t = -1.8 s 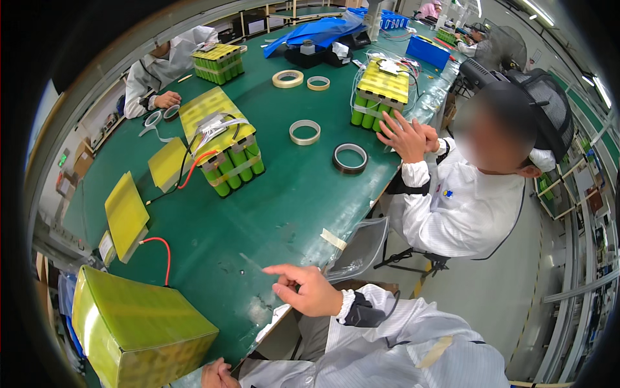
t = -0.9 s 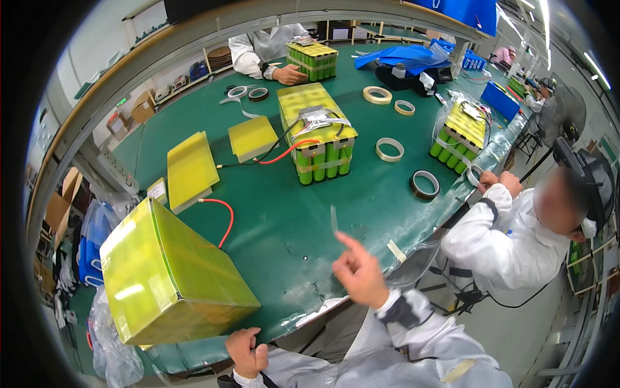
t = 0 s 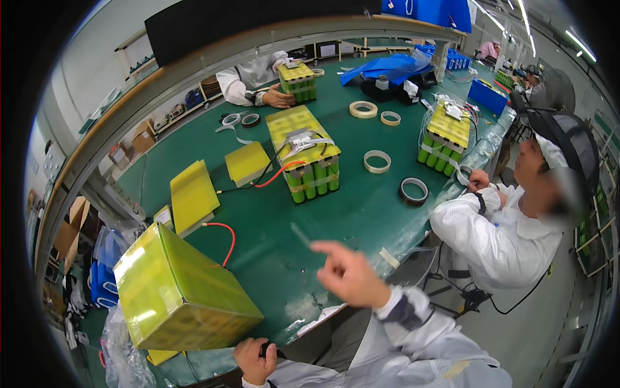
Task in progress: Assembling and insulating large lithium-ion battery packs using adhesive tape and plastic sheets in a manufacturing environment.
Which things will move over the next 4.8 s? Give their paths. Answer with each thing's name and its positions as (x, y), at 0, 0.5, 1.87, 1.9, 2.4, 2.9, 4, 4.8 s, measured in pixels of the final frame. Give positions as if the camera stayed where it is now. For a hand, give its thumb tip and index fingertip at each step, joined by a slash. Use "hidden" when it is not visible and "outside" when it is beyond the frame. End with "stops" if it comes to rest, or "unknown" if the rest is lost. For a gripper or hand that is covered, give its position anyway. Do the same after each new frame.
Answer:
short strip of clear tape: (300, 235) (296, 265) (297, 264) (297, 264) (296, 263) (296, 265) hidden (300, 277)
left hand: (273, 344)/(266, 344) (269, 339)/(264, 342) (273, 340)/(268, 341) (270, 340)/(266, 341) (267, 340)/(263, 341) (268, 339)/(264, 341) (271, 340)/(266, 341) (209, 361)/(214, 348)
right hand: (321, 271)/(316, 242) (313, 297)/(307, 274) stops

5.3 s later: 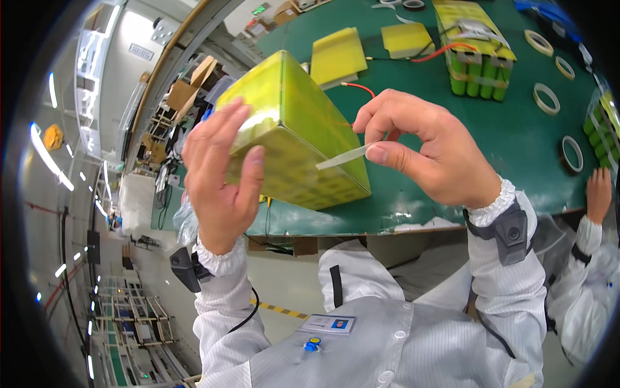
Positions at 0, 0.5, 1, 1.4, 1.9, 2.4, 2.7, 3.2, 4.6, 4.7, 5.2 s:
short strip of clear tape: (342, 158) (302, 148) (292, 143) (319, 142) (483, 75) (572, 64) hidden (362, 171) (312, 143) stops
left hand: (248, 146)/(241, 110) (270, 154)/(257, 114) (276, 164)/(253, 111) (281, 165)/(253, 107) (282, 164)/(252, 107) (284, 153)/(264, 109) (268, 160)/(248, 111) (266, 158)/(266, 102) (303, 168)/(265, 102) (302, 166)/(265, 102) unknown
right hand: (373, 154)/(380, 143) (326, 135)/(332, 131) (314, 133)/(320, 126) (349, 147)/(357, 133) (501, 122)/(497, 88) unknown

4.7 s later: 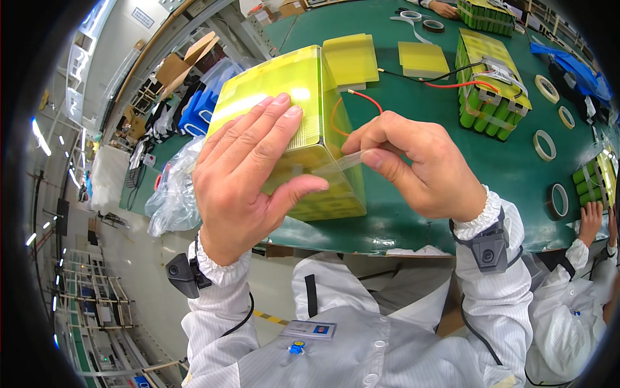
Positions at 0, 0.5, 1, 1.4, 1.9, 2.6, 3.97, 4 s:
battery pack wrapped in yellow sheets: (289, 131) (288, 130) (286, 130) (277, 136) (278, 136) (282, 137) (280, 127) (280, 128)
short strip of clear tape: (337, 165) (340, 165) (338, 167) (332, 158) (325, 161) (327, 159) hidden hidden
right hand: (366, 158)/(372, 150) (367, 160)/(372, 151) (357, 162)/(371, 153) (344, 149)/(356, 139) (331, 147)/(344, 140) (335, 148)/(339, 116) (309, 175)/(332, 136) (309, 175)/(332, 136)

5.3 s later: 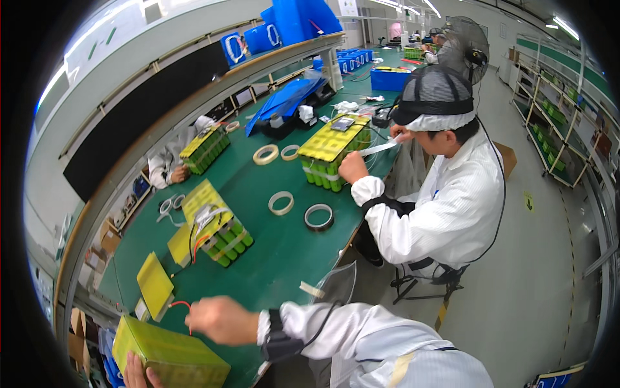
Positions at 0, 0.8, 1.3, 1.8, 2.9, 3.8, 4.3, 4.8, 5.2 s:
left hand: (152, 369)/(139, 357) (294, 340)/(282, 325) (297, 345)/(285, 329) (298, 342)/(287, 327) (308, 337)/(295, 324) (302, 337)/(293, 325) (303, 339)/(292, 325) (309, 340)/(296, 326) (308, 338)/(296, 324)
right hand: (199, 327)/(192, 320) (364, 115)/(362, 107) (366, 108)/(366, 108) (364, 115)/(361, 111) (364, 163)/(364, 160) (363, 119)/(359, 108) (370, 117)/(361, 111) (368, 120)/(359, 114) (330, 116)/(321, 110)

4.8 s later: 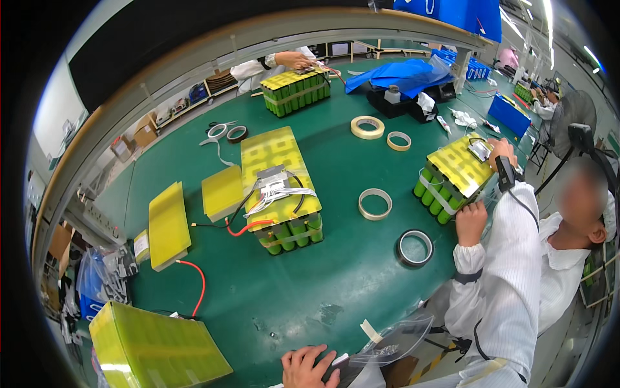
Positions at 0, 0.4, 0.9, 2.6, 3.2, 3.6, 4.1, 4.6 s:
left hand: (335, 371)/(330, 354) (336, 369)/(332, 352) (334, 365)/(332, 350) outside/(276, 377) outside outside/(227, 386) outside outside/(112, 372)
right hand: (495, 156)/(488, 142) (469, 131)/(460, 117) (354, 212)/(319, 192) (466, 365)/(470, 356) (262, 387)/(244, 371) outside/(252, 380) (250, 386)/(243, 373) (193, 382)/(188, 365)

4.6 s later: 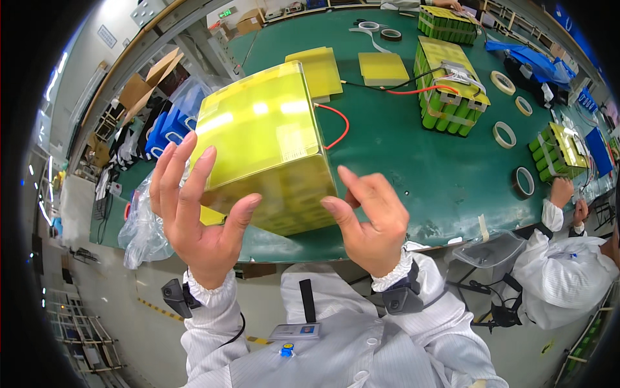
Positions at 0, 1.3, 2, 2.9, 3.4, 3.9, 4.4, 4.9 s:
roll of translucent filament tape: (504, 134) (504, 134) (476, 196) (432, 198) (431, 200) (434, 195) stops
left hand: (258, 195)/(211, 150) (396, 257)/(409, 239) (448, 231)/(451, 198) (427, 218)/(428, 220) (429, 219)/(425, 220) (428, 212)/(435, 218) (428, 216)/(433, 219) (429, 218)/(425, 204)
right hand: (325, 201)/(342, 172) (519, 183)/(514, 176) (496, 194)/(487, 188) (486, 103)/(495, 92) (487, 95)/(489, 96) stops

